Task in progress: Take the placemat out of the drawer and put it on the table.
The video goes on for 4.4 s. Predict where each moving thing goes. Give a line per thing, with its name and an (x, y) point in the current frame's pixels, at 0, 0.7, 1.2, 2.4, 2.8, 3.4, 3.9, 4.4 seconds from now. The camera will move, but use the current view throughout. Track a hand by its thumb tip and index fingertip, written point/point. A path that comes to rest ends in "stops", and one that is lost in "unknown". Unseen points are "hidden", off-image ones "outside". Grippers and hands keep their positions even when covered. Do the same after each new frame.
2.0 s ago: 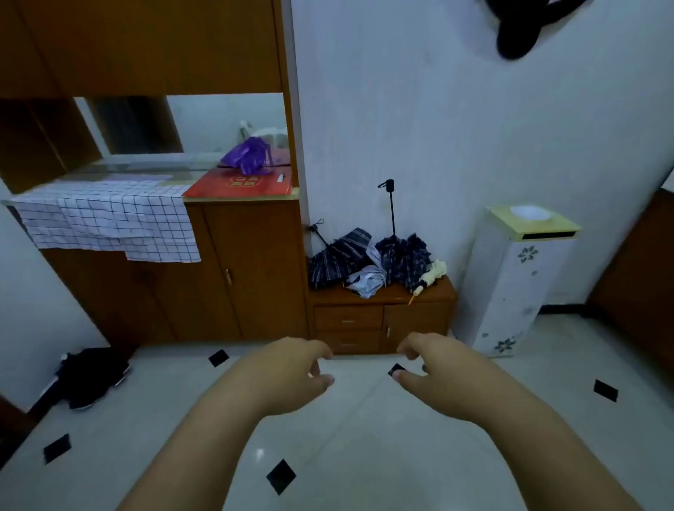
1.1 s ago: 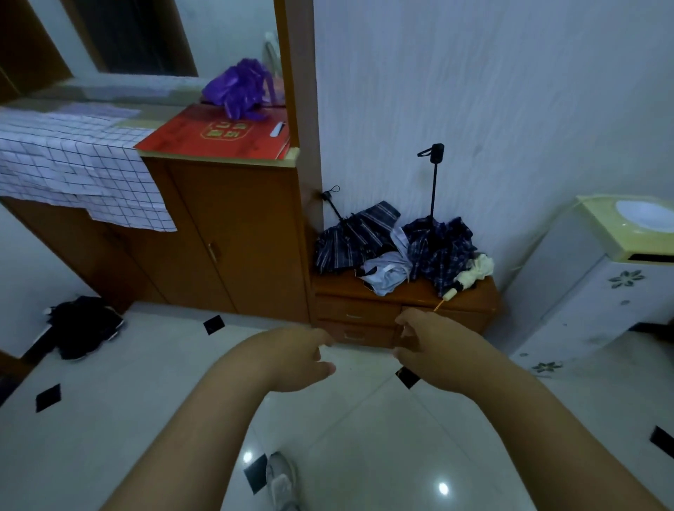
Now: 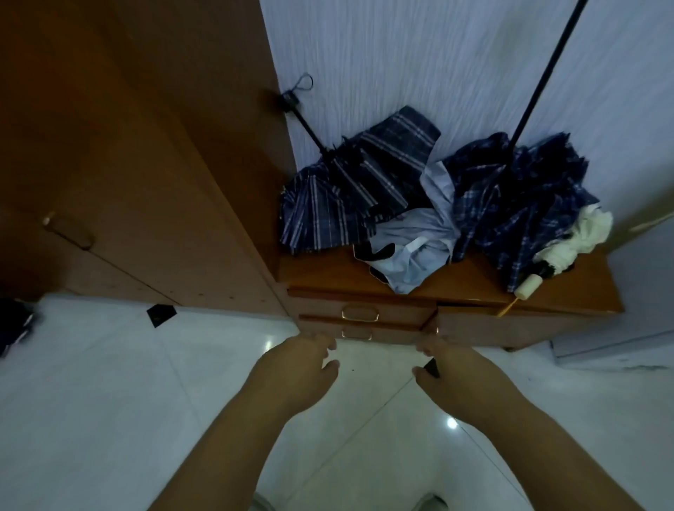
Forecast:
upper wooden drawer: (360, 309) (360, 309) (360, 309) (358, 311) (356, 338) (353, 358) (355, 368) (355, 368)
lower wooden drawer: (358, 332) (358, 332) (357, 338) (346, 361) (346, 373) hidden hidden hidden
left hand: (339, 358)/(337, 340) (333, 355)/(333, 340) (334, 354)/(335, 339) (336, 354)/(337, 340) (338, 340)/(336, 325) (338, 346)/(333, 337) (326, 332)/(318, 314) (323, 336)/(320, 319)
right hand: (411, 366)/(416, 343) (352, 351)/(350, 332) (347, 368)/(352, 341) (359, 334)/(359, 314) (359, 367)/(358, 366) (365, 354)/(375, 360) (376, 342)/(383, 325) (380, 338)/(394, 325)

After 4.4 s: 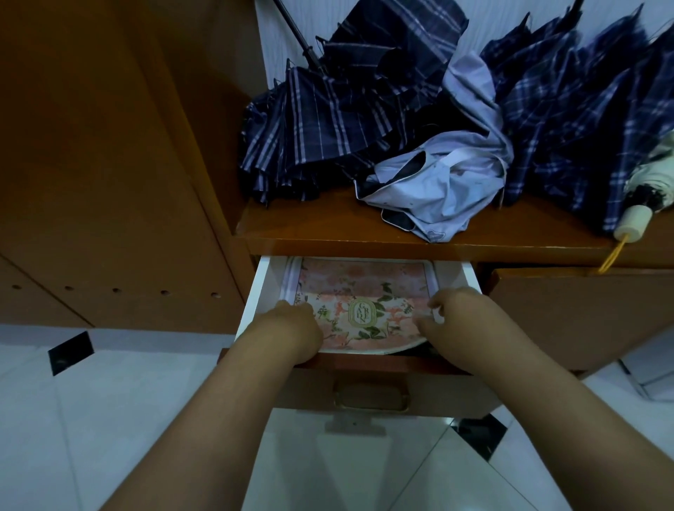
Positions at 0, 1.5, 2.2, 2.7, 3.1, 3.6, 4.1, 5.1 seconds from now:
pink floral placemat: (362, 310) (372, 285) (391, 255) hidden hidden hidden hidden hidden
left hand: (309, 328)/(305, 307) (302, 292)/(299, 261) (355, 248)/(320, 206) unknown
right hand: (411, 319)/(429, 301) (386, 303)/(370, 297) (466, 277)/(454, 273) unknown

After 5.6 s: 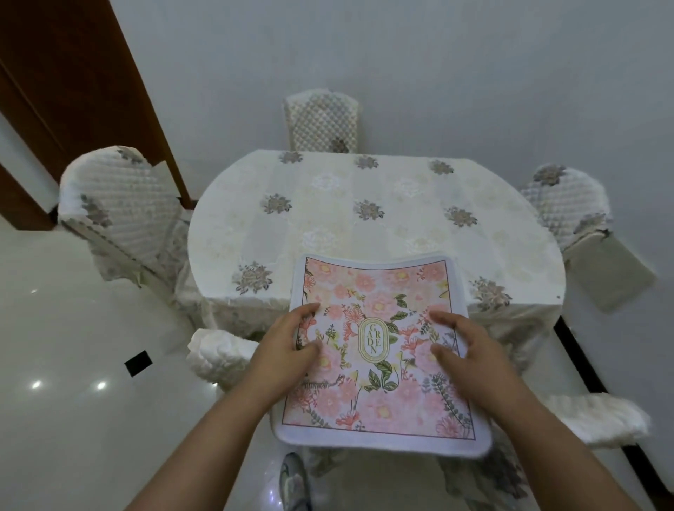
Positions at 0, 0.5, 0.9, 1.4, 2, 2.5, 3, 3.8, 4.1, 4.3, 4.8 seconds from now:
pink floral placemat: (374, 348) (354, 262) (368, 224) (373, 208) (370, 210) (370, 210) hidden hidden hidden hidden hidden
left hand: (319, 339)/(317, 302) (311, 245)/(314, 219) (332, 211)/(334, 192) (350, 200)/(342, 189) (366, 201)/(371, 195) (528, 331)/(551, 327) unknown
right hand: (432, 345)/(429, 312) (396, 253)/(397, 234) (403, 214)/(402, 200) (403, 201)/(410, 191) (403, 214)/(411, 209) outside unknown

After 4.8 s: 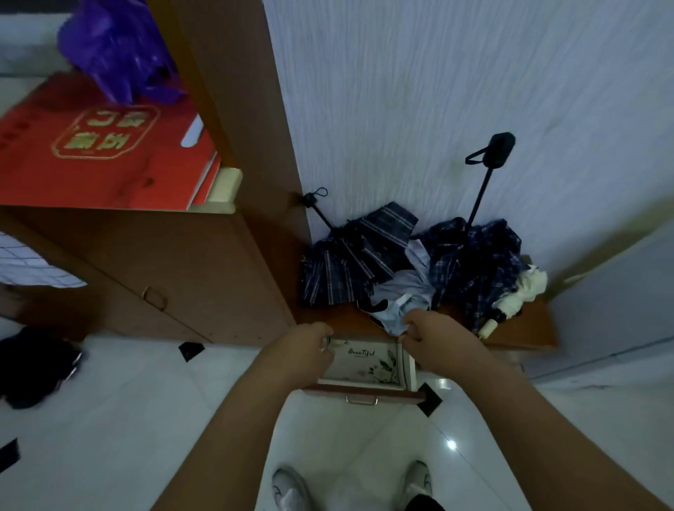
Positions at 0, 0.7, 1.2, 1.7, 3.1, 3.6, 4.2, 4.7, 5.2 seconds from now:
stack of blue patterned placemats: hidden hidden hidden hidden (337, 388) (337, 388) (347, 376) (358, 363) (354, 377)
left hand: (333, 347)/(332, 328) (338, 373)/(342, 354) (340, 382)/(350, 366) (340, 385)/(350, 378) unknown
right hand: (404, 335)/(404, 329) (377, 370)/(379, 364) (371, 364)/(368, 353) (373, 367)/(369, 356) unknown

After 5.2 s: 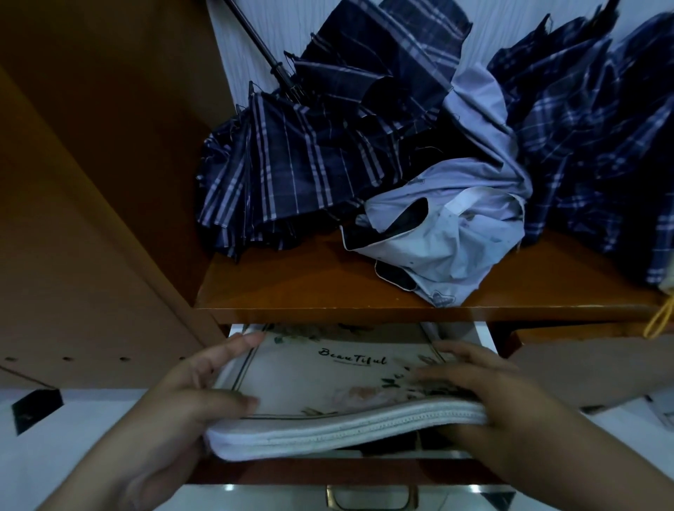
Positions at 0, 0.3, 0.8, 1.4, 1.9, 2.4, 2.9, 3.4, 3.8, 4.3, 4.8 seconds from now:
white floral 'Beautiful' placemat: (353, 366) (346, 378) (343, 380) (354, 408) (574, 497) hidden hidden hidden hidden hidden hidden
stack of blue patterned placemats: (348, 439) (343, 485) (354, 495) outside hidden hidden hidden hidden hidden hidden hidden
left hand: (264, 417)/(271, 340) (249, 433)/(280, 354) (256, 413)/(279, 364) (271, 414)/(287, 366) outside/(218, 404) unknown
right hand: (426, 427)/(400, 375) (441, 447)/(415, 379) (461, 395)/(435, 361) (429, 399)/(419, 358) unknown

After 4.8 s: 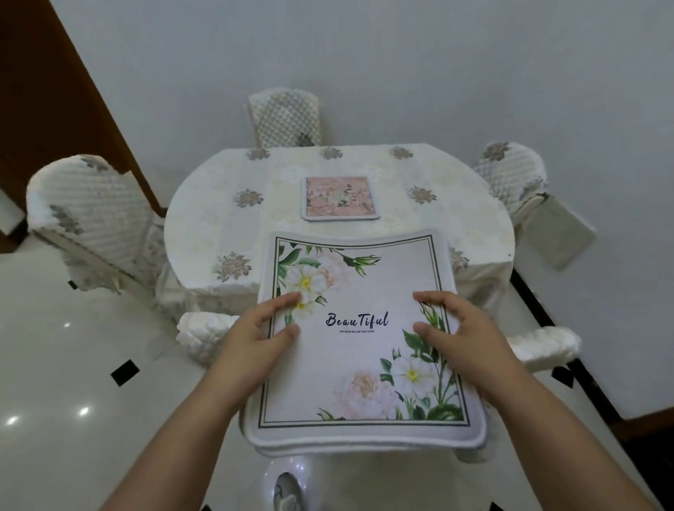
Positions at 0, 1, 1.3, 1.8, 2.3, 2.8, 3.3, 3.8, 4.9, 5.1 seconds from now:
white floral 'Beautiful' placemat: (358, 328) (339, 182) (341, 186) (337, 190) (337, 188) (338, 185) (342, 184) (349, 172) (644, 383) outside
stack of blue patterned placemats: (358, 450) (343, 226) (343, 221) (341, 220) (339, 217) (340, 205) stops
left hand: (297, 324)/(302, 294) (307, 183)/(308, 165) (314, 185)/(314, 171) (317, 192)/(307, 183) (325, 223)/(315, 197) (317, 194)/(309, 190) (318, 186)/(320, 179) (317, 176)/(320, 165) (562, 323)/(592, 317) (648, 376)/outside
right hand: (416, 324)/(415, 296) (367, 180)/(366, 168) (363, 184)/(363, 175) (360, 191)/(366, 184) (357, 219)/(363, 194) (362, 197)/(366, 194) (371, 198)/(362, 183) (382, 182)/(382, 167) outside outside

